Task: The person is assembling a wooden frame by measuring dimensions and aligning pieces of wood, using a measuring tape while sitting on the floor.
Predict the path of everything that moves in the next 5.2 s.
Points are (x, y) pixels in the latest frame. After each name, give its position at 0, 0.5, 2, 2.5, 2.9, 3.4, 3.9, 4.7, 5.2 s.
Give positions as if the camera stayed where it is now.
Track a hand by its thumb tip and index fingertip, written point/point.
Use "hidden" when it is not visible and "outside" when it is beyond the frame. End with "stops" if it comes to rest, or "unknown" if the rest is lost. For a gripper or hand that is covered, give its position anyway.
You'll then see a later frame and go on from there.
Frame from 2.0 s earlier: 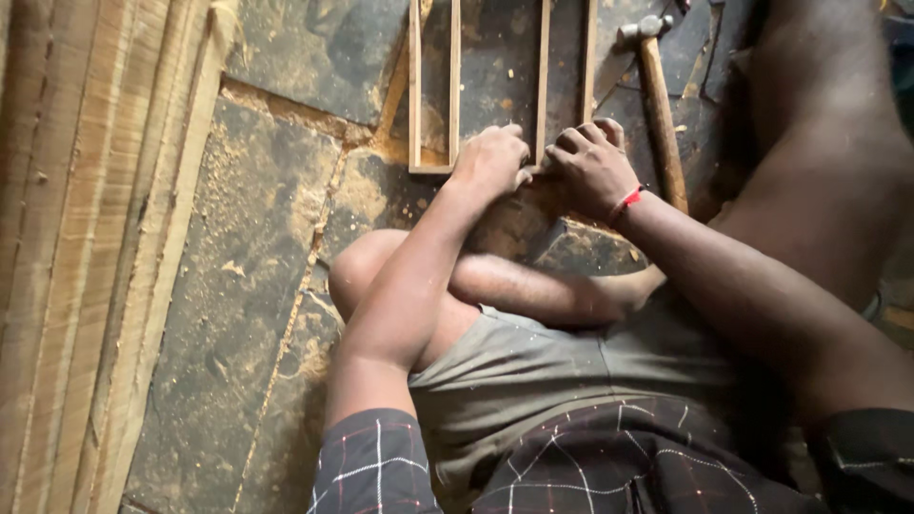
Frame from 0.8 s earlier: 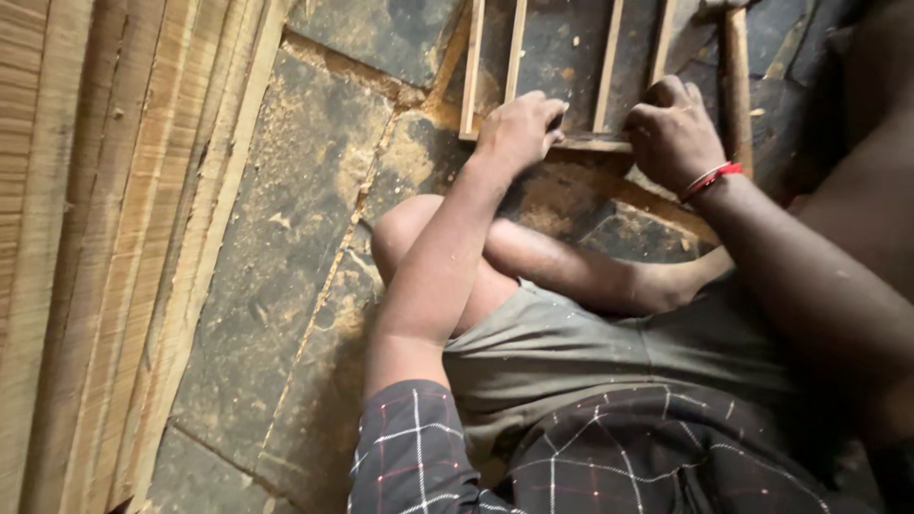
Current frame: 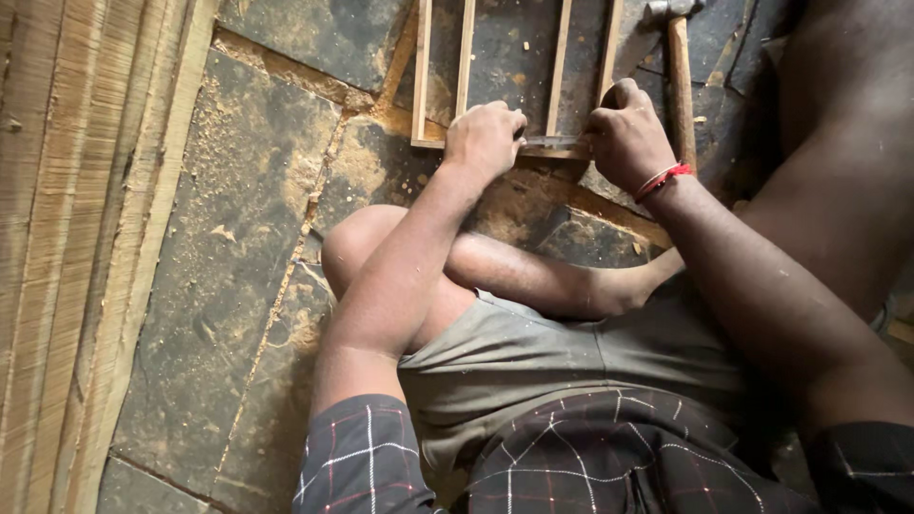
small steel measuring tape: (543, 140) (541, 141) outside outside outside (402, 9) (401, 150) (410, 156) (409, 154)
left hand: (522, 141)/(517, 132) (522, 142)/(515, 133) outside outside outside (401, 12)/(393, 11) (377, 157)/(376, 153) (382, 158)/(385, 147) (384, 158)/(389, 145)
right hand: (592, 136)/(587, 132) (587, 140)/(587, 133) outside outside outside (606, 65)/(639, 16) (597, 56)/(617, 10) (452, 157)/(447, 147) (454, 153)/(457, 144)

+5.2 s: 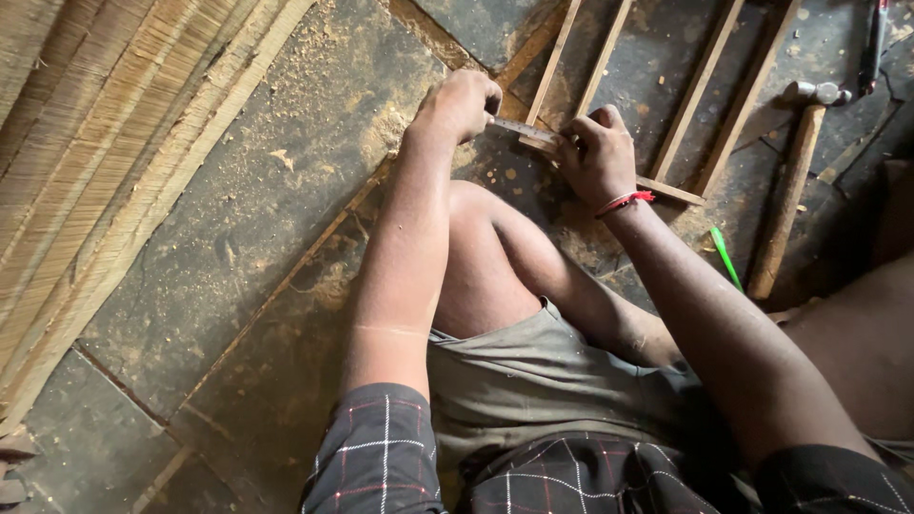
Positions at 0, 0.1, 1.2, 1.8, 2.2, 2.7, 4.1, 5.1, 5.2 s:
small steel measuring tape: (514, 127) (516, 128) hidden hidden hidden hidden hidden (536, 123) (540, 127)
wooden frame with two dividers: (663, 74) (663, 74) (649, 58) (649, 59) (649, 60) (648, 55) (671, 48) stops
left hand: (484, 122)/(493, 112) (482, 121)/(492, 112) (542, 124)/(523, 104) (535, 116)/(518, 104) (533, 117)/(516, 102) (528, 115)/(516, 98) (624, 155)/(623, 88) (516, 122)/(517, 116) (520, 125)/(522, 119)
right hand: (562, 141)/(568, 134) (563, 141)/(569, 133) (554, 156)/(563, 144) (561, 154)/(562, 137) (551, 155)/(560, 137) (555, 156)/(563, 137) (587, 160)/(583, 141) (573, 152)/(602, 140) (573, 151)/(597, 142)

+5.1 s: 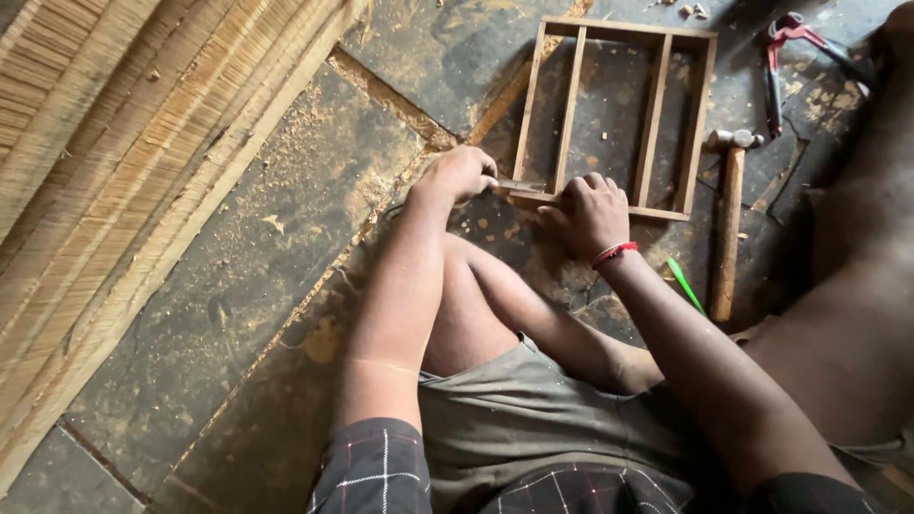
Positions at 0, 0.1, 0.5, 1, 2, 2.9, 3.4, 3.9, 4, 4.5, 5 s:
small steel measuring tape: (511, 184) (515, 188) (529, 195) (549, 183) (538, 189) (563, 191) (565, 194) (560, 190) stops
left hand: (493, 185)/(494, 180) (498, 188)/(499, 182) (515, 197)/(515, 190) (497, 184)/(497, 178) (499, 186)/(495, 179) (500, 182)/(498, 174) (505, 186)/(503, 172) (502, 185)/(499, 174) stops
right hand: (546, 207)/(570, 194) (546, 205)/(566, 196) (553, 200)/(556, 184) (635, 193)/(625, 184) (606, 196)/(608, 192) (673, 185)/(672, 184) (644, 196)/(648, 199) (641, 196)/(646, 198) stops

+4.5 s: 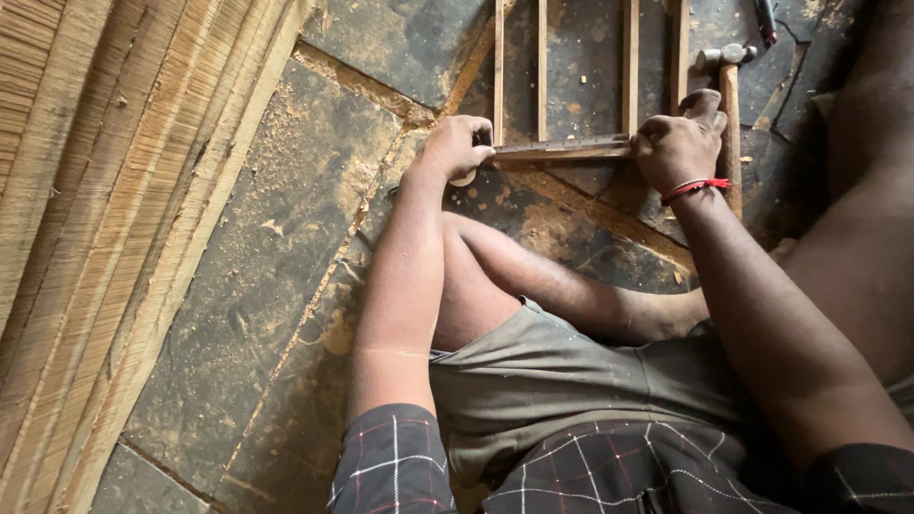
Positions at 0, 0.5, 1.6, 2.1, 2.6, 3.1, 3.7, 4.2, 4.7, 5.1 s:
small steel measuring tape: (551, 146) (547, 145) (462, 143) (464, 153) (467, 151) (465, 152) (489, 125) (593, 129) (600, 139) (596, 142)
left hand: (489, 153)/(487, 141) (486, 152)/(483, 143) (407, 155)/(409, 151) (401, 158)/(408, 153) (409, 160)/(411, 152) (407, 160)/(412, 156) (438, 142)/(438, 139) (531, 139)/(529, 121) (536, 147)/(536, 126) (539, 152)/(538, 131)
right hand: (635, 138)/(641, 138) (634, 139)/(638, 137) (635, 139)/(642, 139) (639, 143)/(643, 146) (636, 140)/(641, 142) (636, 141)/(639, 143) (638, 137)/(648, 134) (692, 131)/(695, 110) (684, 132)/(678, 120) (678, 136)/(674, 130)

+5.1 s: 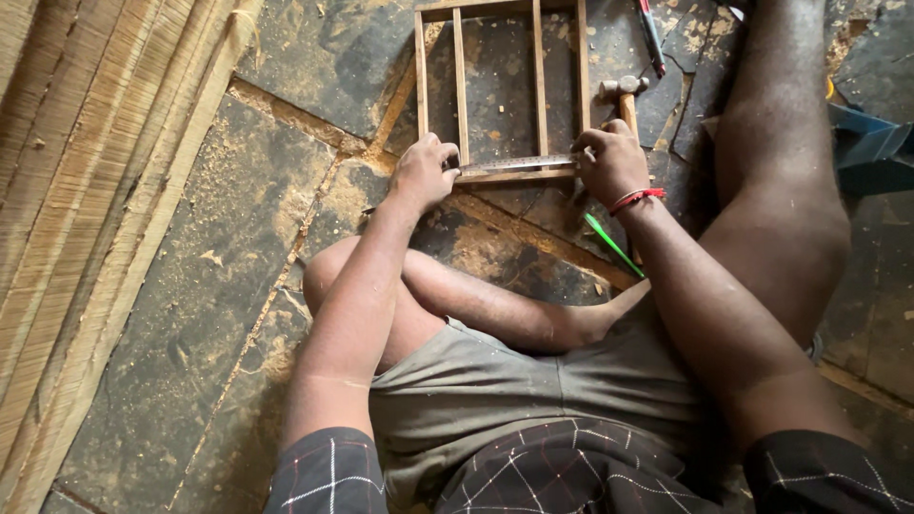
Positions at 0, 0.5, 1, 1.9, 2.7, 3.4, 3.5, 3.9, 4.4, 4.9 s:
small steel measuring tape: (508, 163) (509, 163) (507, 164) (432, 159) (418, 167) (416, 172) (417, 171) (415, 170) (415, 171) (438, 168)
wooden frame with two dividers: (501, 89) (501, 89) (501, 89) (501, 89) (529, 90) (525, 101) stops
left hand: (457, 174)/(455, 154) (458, 173)/(456, 156) (456, 175)/(456, 159) (387, 174)/(385, 168) (349, 176)/(362, 168) (347, 180)/(360, 173) (347, 180)/(359, 173) (347, 181)/(360, 175) (347, 181)/(363, 174) (391, 183)/(410, 175)
right hand: (581, 155)/(577, 150) (581, 155)/(579, 149) (580, 157)/(580, 149) (535, 171)/(539, 151) (487, 182)/(496, 176) (481, 181)/(491, 178) (482, 182)/(491, 178) (480, 183)/(490, 178) stops

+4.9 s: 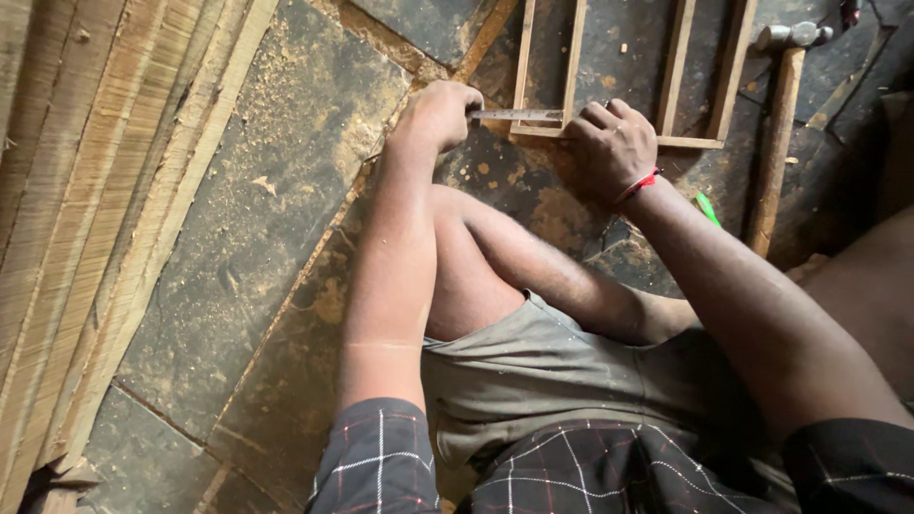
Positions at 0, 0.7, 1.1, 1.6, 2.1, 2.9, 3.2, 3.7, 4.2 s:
left hand: (455, 124)/(476, 117) (492, 124)/(504, 119) (486, 122)/(508, 117) (483, 122)/(506, 115) (481, 122)/(506, 114) (483, 123)/(507, 114) (482, 120)/(505, 111) (476, 119)/(502, 109) (488, 116)/(510, 105)
right hand: (556, 150)/(573, 144) (557, 143)/(573, 135) (557, 144)/(573, 139) (552, 145)/(571, 136) (555, 151)/(570, 137) (547, 144)/(565, 140) (550, 141)/(566, 129) (586, 136)/(588, 115) (568, 127)/(574, 117)

